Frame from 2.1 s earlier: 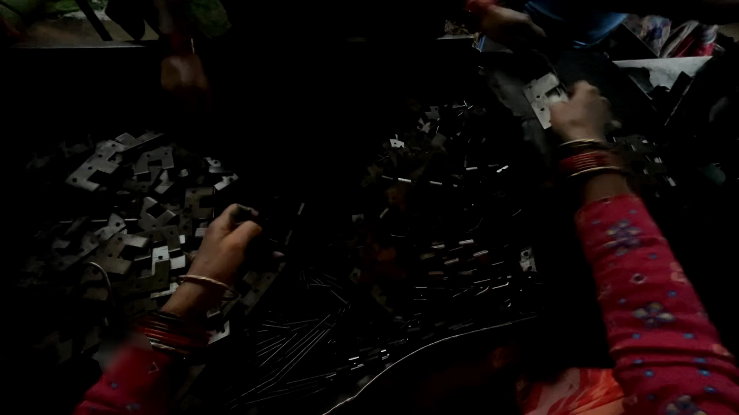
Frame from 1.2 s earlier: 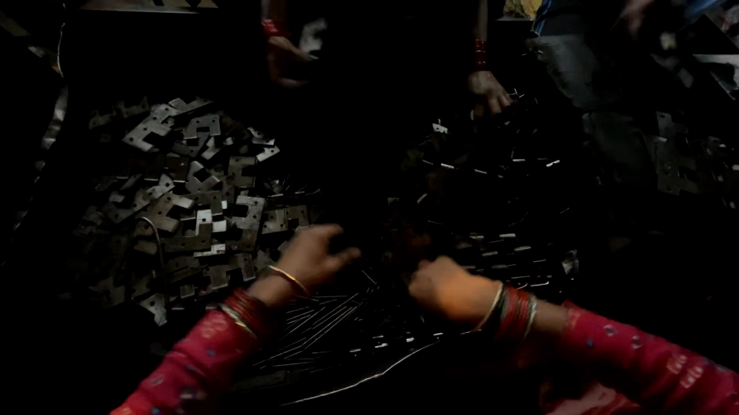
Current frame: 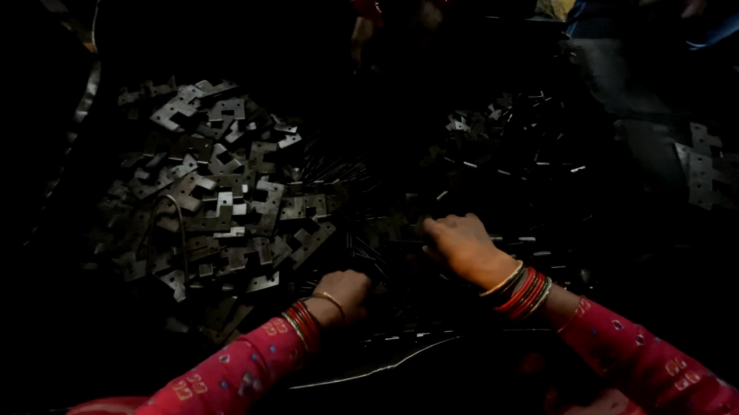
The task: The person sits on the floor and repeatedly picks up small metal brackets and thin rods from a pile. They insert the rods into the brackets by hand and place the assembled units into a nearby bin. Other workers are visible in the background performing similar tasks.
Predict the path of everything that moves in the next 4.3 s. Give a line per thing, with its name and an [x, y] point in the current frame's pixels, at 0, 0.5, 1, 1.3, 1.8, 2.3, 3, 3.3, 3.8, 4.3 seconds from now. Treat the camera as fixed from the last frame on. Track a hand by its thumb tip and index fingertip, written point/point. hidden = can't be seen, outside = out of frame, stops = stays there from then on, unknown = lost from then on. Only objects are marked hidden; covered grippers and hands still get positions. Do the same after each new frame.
notched metal hinge plate: hidden [312, 192] [345, 222] [358, 215] [365, 221] [508, 128] hidden hidden hidden hidden
notched metal hinge plate: [413, 231] [388, 197] [370, 233] [386, 224] [386, 220] hidden hidden hidden hidden hidden
notched metal hinge plate: hidden hidden hidden hidden hidden hidden [315, 194] [362, 224] [357, 255] [372, 251]
left hand: [363, 307]/[361, 297] [331, 197]/[342, 199] [346, 201]/[368, 215] [372, 215]/[390, 216] [322, 230]/[305, 226] [317, 185]/[319, 179] [321, 189]/[336, 192] [370, 227]/[378, 237] [340, 277]/[357, 270] [364, 283]/[365, 275]
right hand: [427, 250]/[430, 235] [419, 204]/[420, 206] [380, 253]/[376, 241] [378, 249]/[371, 239] [389, 237]/[386, 230] [494, 135]/[506, 128] [658, 114]/outside [479, 188]/[489, 175] [426, 266]/[431, 257] [422, 196]/[419, 194]

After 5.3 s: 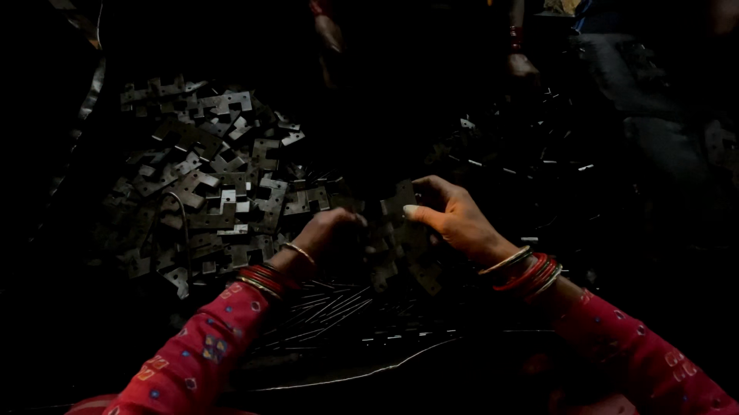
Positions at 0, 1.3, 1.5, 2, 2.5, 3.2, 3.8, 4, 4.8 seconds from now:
notched metal hinge plate: [349, 211] [376, 229] [411, 186] [666, 116] hidden hidden hidden hidden hidden
notched metal hinge plate: hidden hidden hidden [284, 165] [393, 223] [353, 201] [327, 186] [333, 196] [353, 209]
shiny metal hinge plate: hidden hidden hidden hidden hidden [375, 250] [390, 218] [388, 260] [388, 260]
left hand: [365, 238]/[367, 227] [291, 198]/[280, 185] [291, 204]/[276, 197] [296, 168]/[296, 166] [402, 244]/[411, 230] [321, 236]/[325, 228] [341, 190]/[355, 189] [345, 200]/[360, 199] [345, 175]/[367, 199]
right hand: [409, 212]/[405, 191] [386, 239]/[384, 235] [421, 194]/[422, 184] [684, 117]/[709, 118] [433, 219]/[435, 206] [388, 274]/[393, 262] [408, 211]/[412, 202] [414, 205]/[422, 206] [369, 225]/[363, 219]

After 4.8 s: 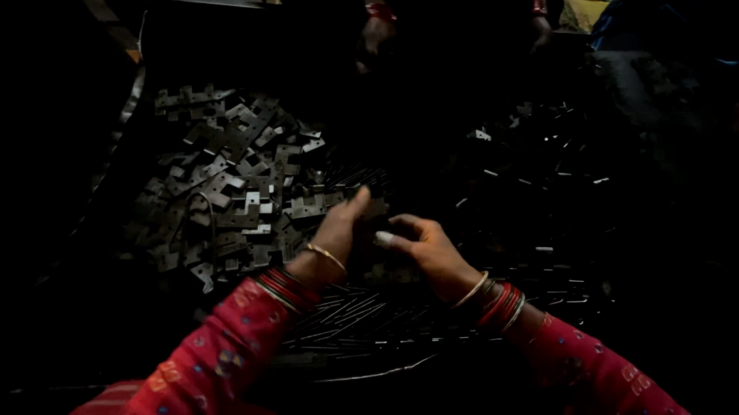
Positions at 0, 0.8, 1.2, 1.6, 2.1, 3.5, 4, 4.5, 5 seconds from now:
notched metal hinge plate: [369, 219] [470, 184] [659, 152] hidden hidden hidden hidden hidden hidden
notched metal hinge plate: hidden hidden [312, 213] [296, 132] [350, 241] [349, 225] [372, 221] [383, 223] [698, 87]
left hand: [362, 185]/[383, 210] [280, 245]/[289, 232] [304, 240]/[296, 220] [280, 155]/[313, 180] [360, 254]/[356, 245] [341, 205]/[362, 226] [343, 212]/[334, 216] [300, 229]/[314, 223] [322, 211]/[318, 209]
right hand: [384, 235]/[379, 228] [478, 198]/[482, 189] [675, 159]/[719, 149] [524, 201]/[544, 193] [390, 279]/[387, 266] [378, 232]/[371, 227] [388, 232]/[385, 225] [385, 230]/[386, 220] [722, 94]/[738, 80]

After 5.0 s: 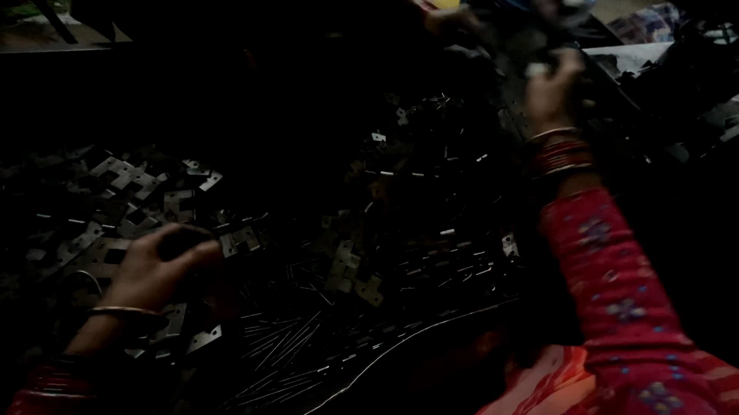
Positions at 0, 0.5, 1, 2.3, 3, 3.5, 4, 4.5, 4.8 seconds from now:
notched metal hinge plate: [187, 242] [254, 251] [218, 238] [261, 258] [254, 257] [265, 239] [342, 131] [553, 110] hidden
notched metal hinge plate: hidden hidden hidden hidden hidden hidden hidden [222, 239] [277, 274]
left hand: [212, 247]/[210, 245] [238, 270]/[258, 244] [247, 252]/[254, 260] [276, 270]/[269, 262] [252, 243]/[282, 254] [240, 227]/[248, 244] [200, 292]/[221, 264] [224, 260]/[216, 252] [278, 259]/[283, 272]
right hand: [543, 61]/[551, 47] [553, 78]/[579, 64] [343, 269]/[340, 257] [326, 224]/[330, 211] [280, 253]/[272, 245] [280, 263]/[278, 253] [357, 157]/[365, 136] [560, 119]/[583, 113] [459, 89]/[474, 76]

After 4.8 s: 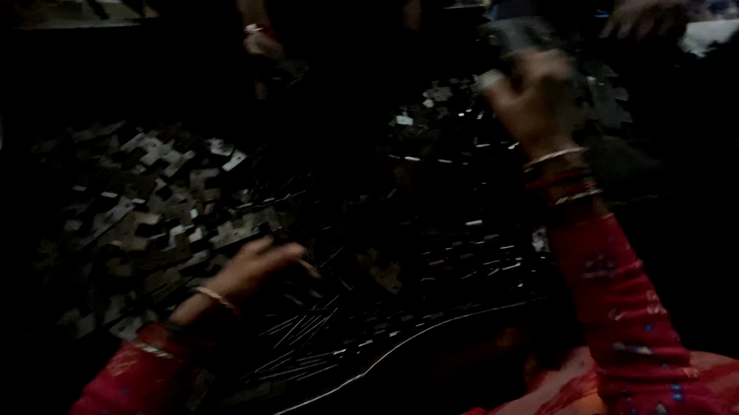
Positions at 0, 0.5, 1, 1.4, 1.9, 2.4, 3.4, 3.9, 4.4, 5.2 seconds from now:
notched metal hinge plate: [298, 263] [278, 261] [264, 247] [250, 234] [268, 253] [294, 232] [602, 98] [606, 95] [606, 95] hidden
notched metal hinge plate: hidden hidden [336, 232] [315, 213] [299, 238] hidden hidden hidden hidden hidden
notched metal hinge plate: hidden hidden hidden hidden hidden hidden [214, 218] [266, 218] [277, 244] hidden
left hand: [300, 248]/[304, 260] [289, 273]/[283, 261] [310, 293]/[314, 283] [264, 228]/[281, 230] [262, 219]/[292, 229] [263, 256]/[242, 255] [233, 221]/[239, 231] [264, 239]/[270, 211] [293, 259]/[294, 250] [300, 321]/[296, 316]
right hand: [492, 79]/[510, 66] [371, 267]/[353, 250] [353, 244]/[347, 224] [333, 223]/[332, 215] [306, 239]/[307, 231] [316, 231]/[313, 227] [620, 94]/[630, 88] [418, 175]/[426, 166] [378, 316]/[368, 304] [355, 291]/[344, 273]

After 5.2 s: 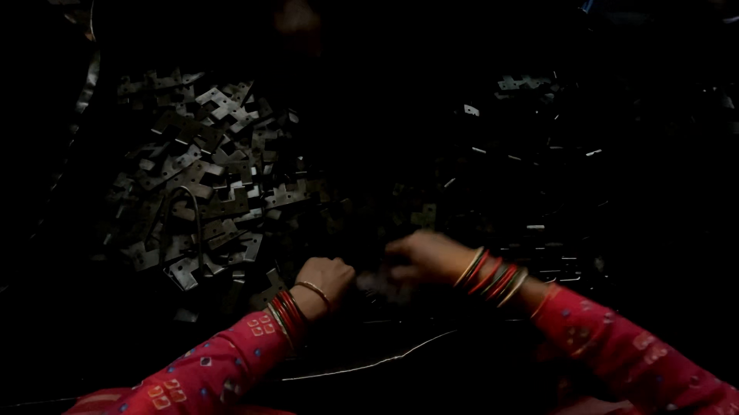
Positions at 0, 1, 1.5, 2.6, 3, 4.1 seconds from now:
notched metal hinge plate: hidden hidden hidden [337, 212] [337, 231] [631, 58]
notched metal hinge plate: hidden hidden [379, 268] [394, 215] [363, 215] hidden
left hand: [335, 296]/[331, 290] [315, 277]/[311, 272] [321, 295]/[319, 293] [343, 204]/[362, 217] [343, 204]/[362, 214] [306, 173]/[298, 155]
right hand: [395, 276]/[386, 257] [395, 263]/[386, 246] [395, 289]/[388, 278] [380, 207]/[383, 181] [377, 209]/[375, 197] [647, 66]/[658, 59]

